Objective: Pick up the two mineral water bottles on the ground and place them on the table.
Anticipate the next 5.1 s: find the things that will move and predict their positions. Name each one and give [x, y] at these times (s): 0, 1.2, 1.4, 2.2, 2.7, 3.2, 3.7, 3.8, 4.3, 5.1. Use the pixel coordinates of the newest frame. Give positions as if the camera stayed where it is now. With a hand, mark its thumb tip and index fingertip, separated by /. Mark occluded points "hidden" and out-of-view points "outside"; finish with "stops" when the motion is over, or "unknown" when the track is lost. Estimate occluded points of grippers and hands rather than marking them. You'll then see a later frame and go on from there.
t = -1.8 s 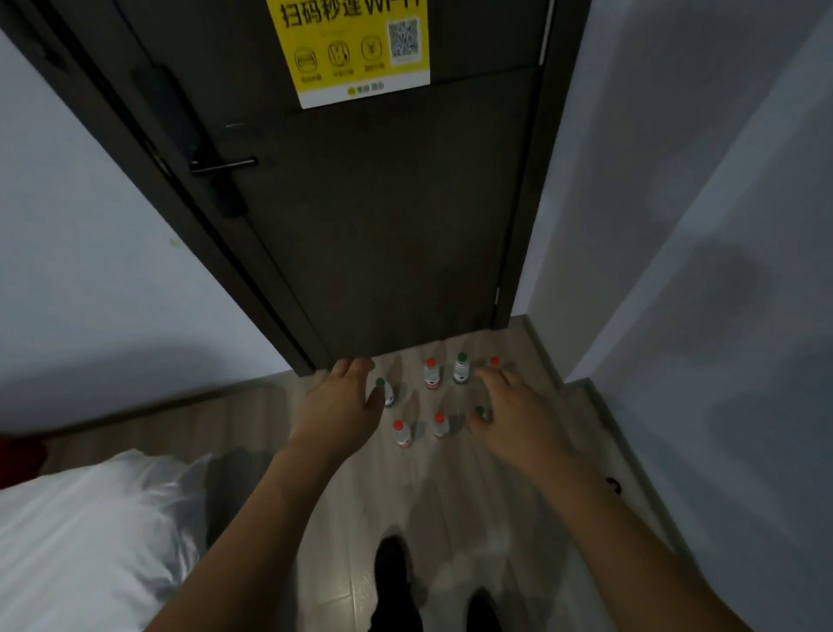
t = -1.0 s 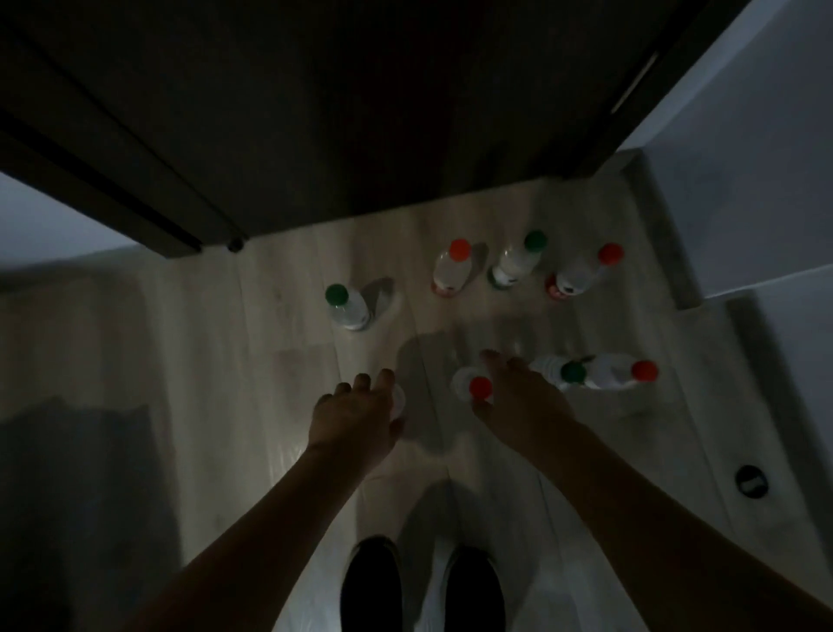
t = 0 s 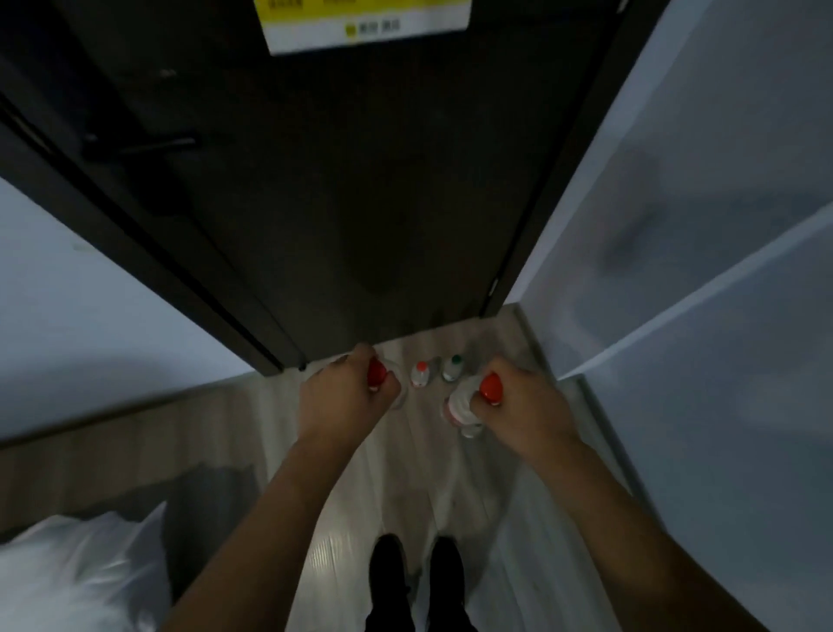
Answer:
red-capped water bottle: [387, 381] [674, 495] outside hidden hidden hidden hidden hidden hidden hidden
red-capped water bottle: [470, 400] outside outside hidden hidden hidden hidden hidden hidden hidden
left hand: [393, 372]/[376, 372] [762, 507]/[734, 487] outside unknown
right hand: [465, 397]/[480, 372] outside outside unknown

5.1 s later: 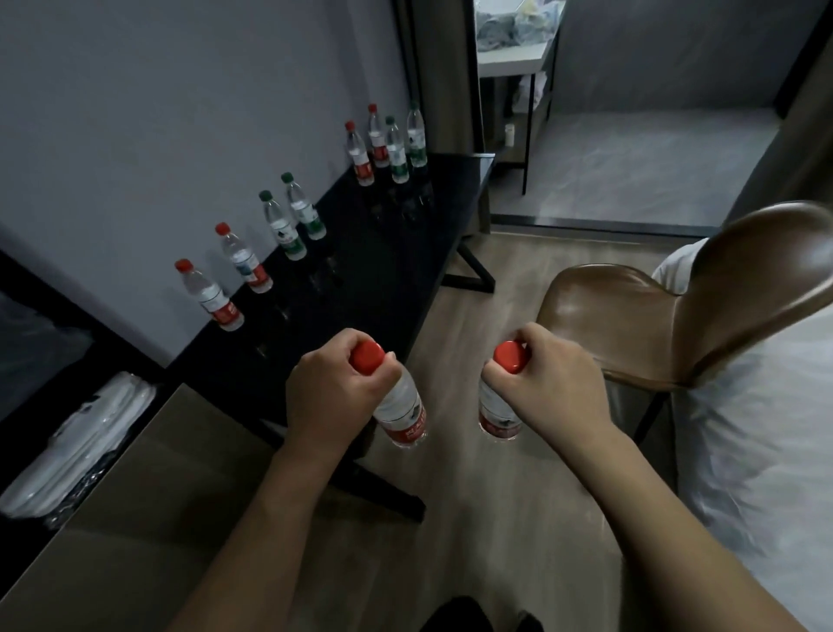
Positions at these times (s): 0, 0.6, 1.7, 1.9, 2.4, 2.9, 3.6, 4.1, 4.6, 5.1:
red-capped water bottle: [394, 397] [420, 244] [370, 170] [361, 169] [354, 184] [352, 185] [352, 185] hidden hidden hidden
red-capped water bottle: [501, 396] [482, 238] [407, 137] [389, 134] [365, 137] [363, 133] [359, 115] hidden hidden hidden
left hand: [393, 354]/[379, 363] [423, 201]/[413, 210] [366, 135]/[359, 139] [357, 137]/[351, 141] [349, 155]/[343, 158] [345, 157]/[329, 158] [285, 196]/[268, 199] [276, 335]/[249, 356] [277, 549]/[250, 604] outside
right hand: [493, 364]/[511, 360] [479, 212]/[490, 212] [401, 121]/[408, 123] [381, 124]/[388, 125] [357, 142]/[361, 142] [352, 136]/[351, 133] [303, 170]/[285, 165] [289, 280]/[255, 283] [257, 441]/[211, 462] outside

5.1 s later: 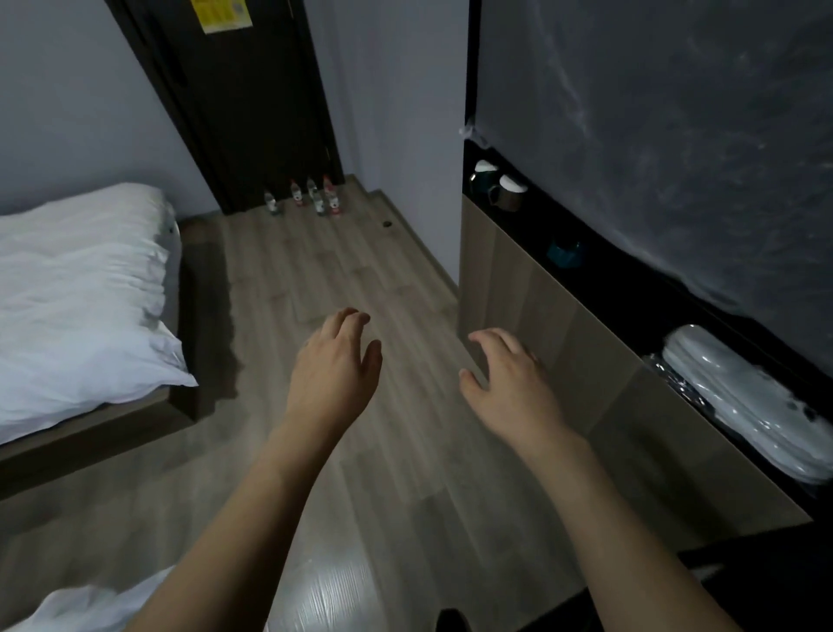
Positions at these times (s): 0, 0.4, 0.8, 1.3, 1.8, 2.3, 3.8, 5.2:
green-capped water bottle: [319, 202] [319, 202] [319, 202] [319, 202] [319, 202] [319, 202] [319, 202] [277, 89]
red-capped water bottle: [333, 201] [333, 201] [333, 201] [333, 201] [333, 201] [333, 201] [333, 201] [293, 89]
left hand: [375, 341]/[364, 318] [324, 263]/[317, 250] [265, 204]/[260, 195] [258, 156]/[255, 149] [253, 124]/[249, 120] [237, 88]/[236, 85] [282, 123]/[283, 123] [275, 80]/[272, 78]
right hand: [466, 371]/[472, 337] [388, 283]/[396, 260] [313, 211]/[322, 194] [303, 156]/[310, 146] [287, 121]/[292, 114] [266, 89]/[273, 84] [301, 127]/[305, 127] [287, 78]/[290, 75]

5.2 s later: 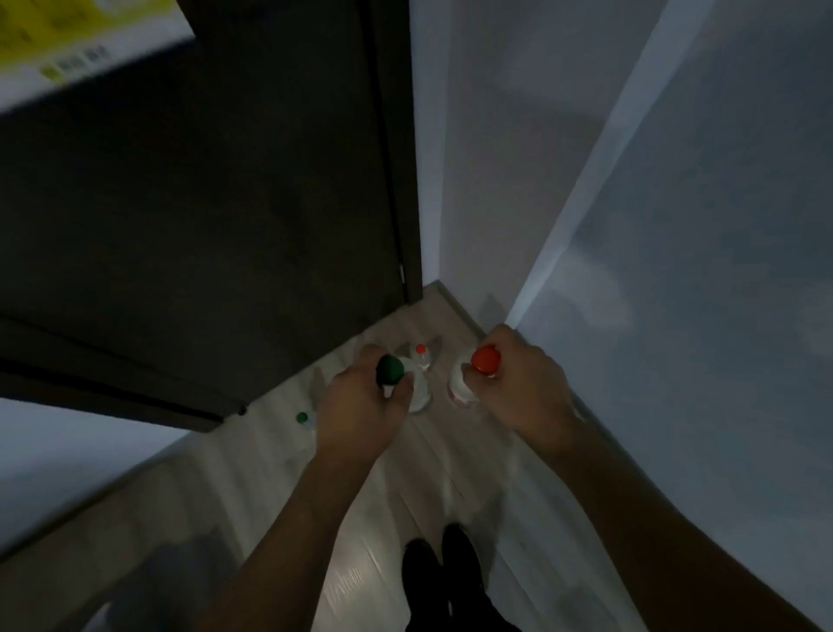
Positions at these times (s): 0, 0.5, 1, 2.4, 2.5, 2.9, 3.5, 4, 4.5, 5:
green-capped water bottle: [407, 384] [445, 413] [644, 477] hidden hidden hidden hidden hidden hidden hidden
red-capped water bottle: [470, 375] [546, 427] [741, 588] hidden hidden hidden hidden hidden hidden hidden
left hand: [408, 376]/[390, 362] [465, 392]/[445, 366] [722, 486]/[696, 458] unknown
right hand: [464, 367]/[482, 359] [563, 406]/[586, 403] [831, 607]/outside unknown

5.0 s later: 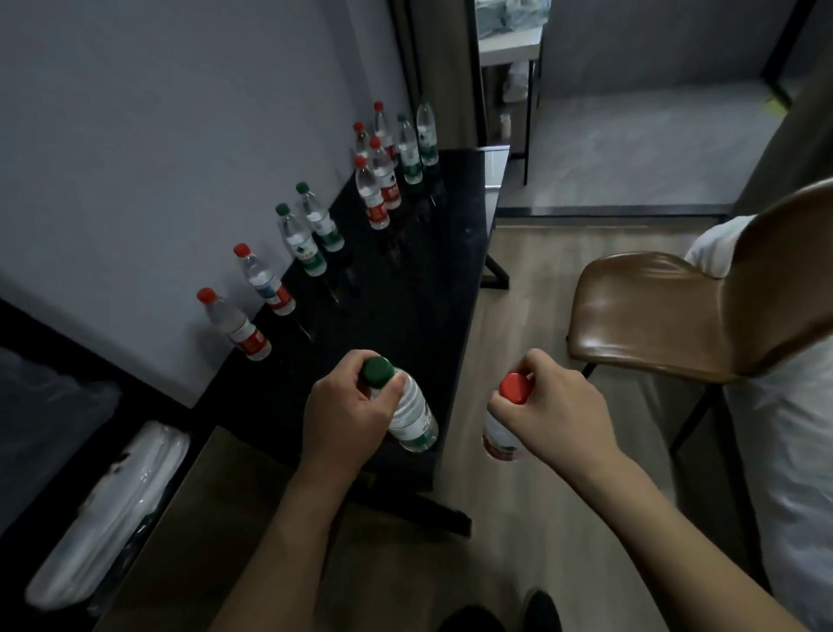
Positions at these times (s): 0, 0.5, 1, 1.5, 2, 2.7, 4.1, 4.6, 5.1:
green-capped water bottle: [405, 409] [444, 235] [466, 135] [453, 104] [432, 97] [447, 88] [439, 96] hidden hidden
red-capped water bottle: [505, 421] [510, 260] [519, 161] [493, 126] [469, 115] [456, 93] [450, 82] hidden hidden
left hand: [404, 376]/[388, 374] [441, 249]/[431, 246] [455, 161]/[446, 162] [448, 135]/[440, 135] [433, 126]/[426, 129] [444, 115]/[436, 115] [363, 143]/[348, 147] [348, 222]/[330, 233] [396, 406]/[374, 441]
right hand: [498, 396]/[520, 389] [506, 255]/[522, 251] [510, 168]/[522, 164] [489, 135]/[498, 131] [467, 122]/[474, 116] [451, 105]/[456, 104] [379, 124]/[365, 118] [359, 194]/[330, 185] [377, 322]/[329, 324]

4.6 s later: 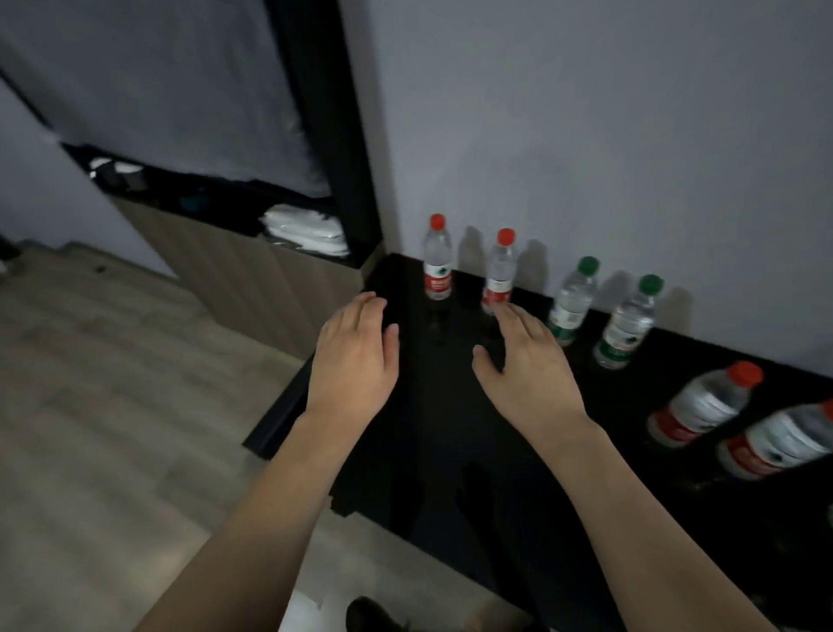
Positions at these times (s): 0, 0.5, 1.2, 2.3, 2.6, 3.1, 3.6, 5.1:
left hand: [389, 328]/[378, 307] [104, 369]/[97, 351] [16, 382]/[8, 375] outside outside outside outside outside
right hand: [478, 347]/[496, 302] [219, 362]/[232, 314] [98, 348]/[100, 311] outside outside outside outside outside

